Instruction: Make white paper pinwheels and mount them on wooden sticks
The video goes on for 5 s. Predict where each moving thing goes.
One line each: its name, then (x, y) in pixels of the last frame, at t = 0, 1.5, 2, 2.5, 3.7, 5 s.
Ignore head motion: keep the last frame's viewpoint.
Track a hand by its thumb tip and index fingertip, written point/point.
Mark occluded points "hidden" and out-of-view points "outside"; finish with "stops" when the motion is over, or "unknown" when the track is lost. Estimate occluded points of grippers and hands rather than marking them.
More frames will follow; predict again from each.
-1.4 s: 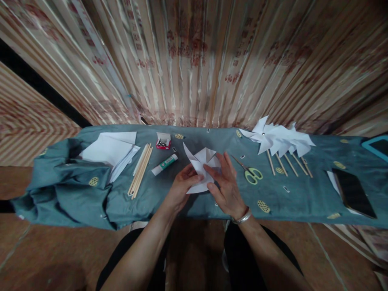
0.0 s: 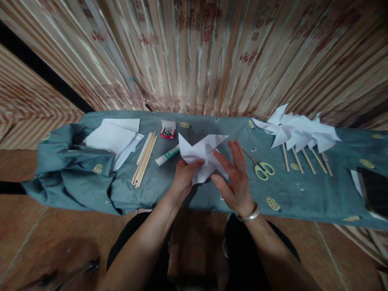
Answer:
white paper pinwheel: (204, 159) (206, 157) (206, 159) (196, 156) (123, 138) (126, 140)
left hand: (208, 161)/(203, 157) (208, 161)/(203, 157) (209, 162)/(203, 158) (199, 158)/(194, 155) (126, 144)/(122, 140) (129, 144)/(127, 144)

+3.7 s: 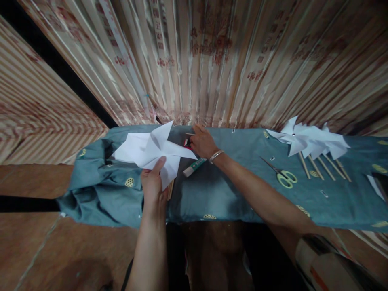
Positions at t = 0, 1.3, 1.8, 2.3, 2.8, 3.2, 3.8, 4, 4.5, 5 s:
white paper pinwheel: (162, 151) (167, 153) (170, 152) (171, 152) (171, 152) (182, 152) (215, 161) (217, 160) (222, 161) (227, 160)
left hand: (166, 157)/(160, 153) (172, 157)/(166, 157) (175, 157)/(168, 154) (176, 157)/(169, 152) (177, 156)/(170, 151) (186, 156)/(180, 153) (220, 165)/(210, 159) (223, 164)/(214, 159) (227, 163)/(219, 158) (232, 163)/(224, 160)
right hand: (192, 143)/(191, 143) (190, 143)/(188, 142) (188, 142)/(188, 142) (187, 142)/(186, 141) (191, 138)/(189, 140) (226, 159)/(225, 164) (248, 168)/(247, 174) (251, 172)/(248, 174) (252, 176)/(248, 179) (251, 175)/(248, 178)

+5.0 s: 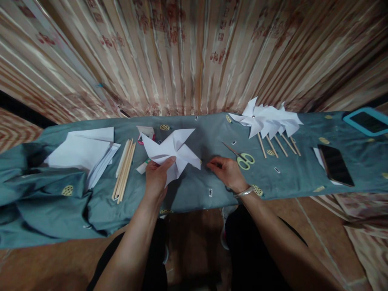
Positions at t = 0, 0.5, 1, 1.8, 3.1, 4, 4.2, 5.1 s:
white paper pinwheel: (174, 154) (180, 157) (183, 158) (186, 159) (170, 153) (177, 154) (180, 155) (198, 161)
left hand: (178, 156)/(173, 153) (182, 159)/(178, 156) (184, 161)/(180, 159) (187, 162)/(181, 158) (173, 156)/(169, 153) (179, 158)/(175, 154) (181, 158)/(178, 156) (201, 165)/(198, 161)
right hand: (209, 165)/(208, 167) (209, 172)/(208, 174) (213, 176)/(211, 179) (217, 177)/(214, 181) (205, 172)/(203, 176) (209, 176)/(204, 178) (205, 181)/(201, 183) (207, 170)/(204, 171)

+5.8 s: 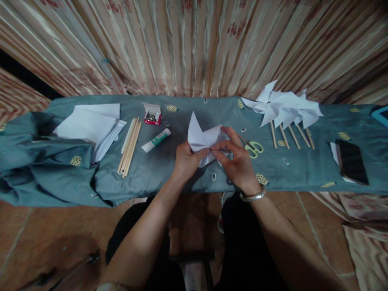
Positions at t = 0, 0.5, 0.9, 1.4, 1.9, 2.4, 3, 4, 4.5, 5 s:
white paper pinwheel: (206, 144) (206, 144) (205, 145) (204, 146) (205, 146) (204, 146) (212, 152) stops
left hand: (210, 150)/(207, 145) (211, 150)/(207, 145) (210, 151)/(208, 145) (211, 152)/(207, 146) (211, 151)/(207, 146) (207, 147)/(202, 143) (215, 155)/(208, 149) (212, 154)/(207, 149) (211, 154)/(205, 152) (211, 153)/(206, 153)
right hand: (214, 151)/(212, 151) (213, 151)/(212, 151) (212, 152)/(212, 152) (212, 152)/(212, 151) (212, 151)/(212, 150) (223, 143)/(219, 144) (216, 153)/(212, 152) (211, 154)/(210, 151) stops

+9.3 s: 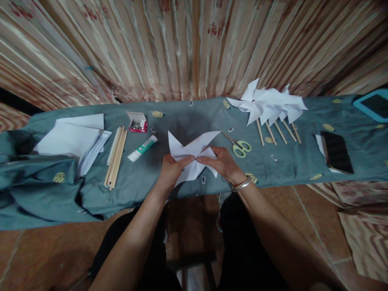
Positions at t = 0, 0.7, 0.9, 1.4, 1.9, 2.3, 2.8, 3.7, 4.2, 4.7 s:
white paper pinwheel: (195, 158) (188, 156) (185, 155) (185, 149) (178, 152) (178, 155) (188, 156) (219, 172) (223, 176) (224, 177)
wooden stick: hidden hidden hidden hidden hidden hidden (108, 144) (197, 167) (199, 171) (199, 173)
left hand: (196, 157)/(193, 153) (191, 156)/(188, 153) (188, 155)/(185, 153) (122, 149)/(125, 145) (121, 158)/(122, 154) (121, 159)/(122, 156) (111, 156)/(113, 153) (190, 179)/(184, 191) (198, 183)/(189, 187) (198, 181)/(191, 183)
right hand: (196, 159)/(196, 156) (189, 157)/(192, 158) (186, 157)/(189, 158) (187, 149)/(189, 149) (180, 151)/(184, 151) (181, 155)/(183, 153) (190, 157)/(193, 155) (223, 166)/(216, 163) (226, 168)/(218, 165) (229, 170)/(218, 167)

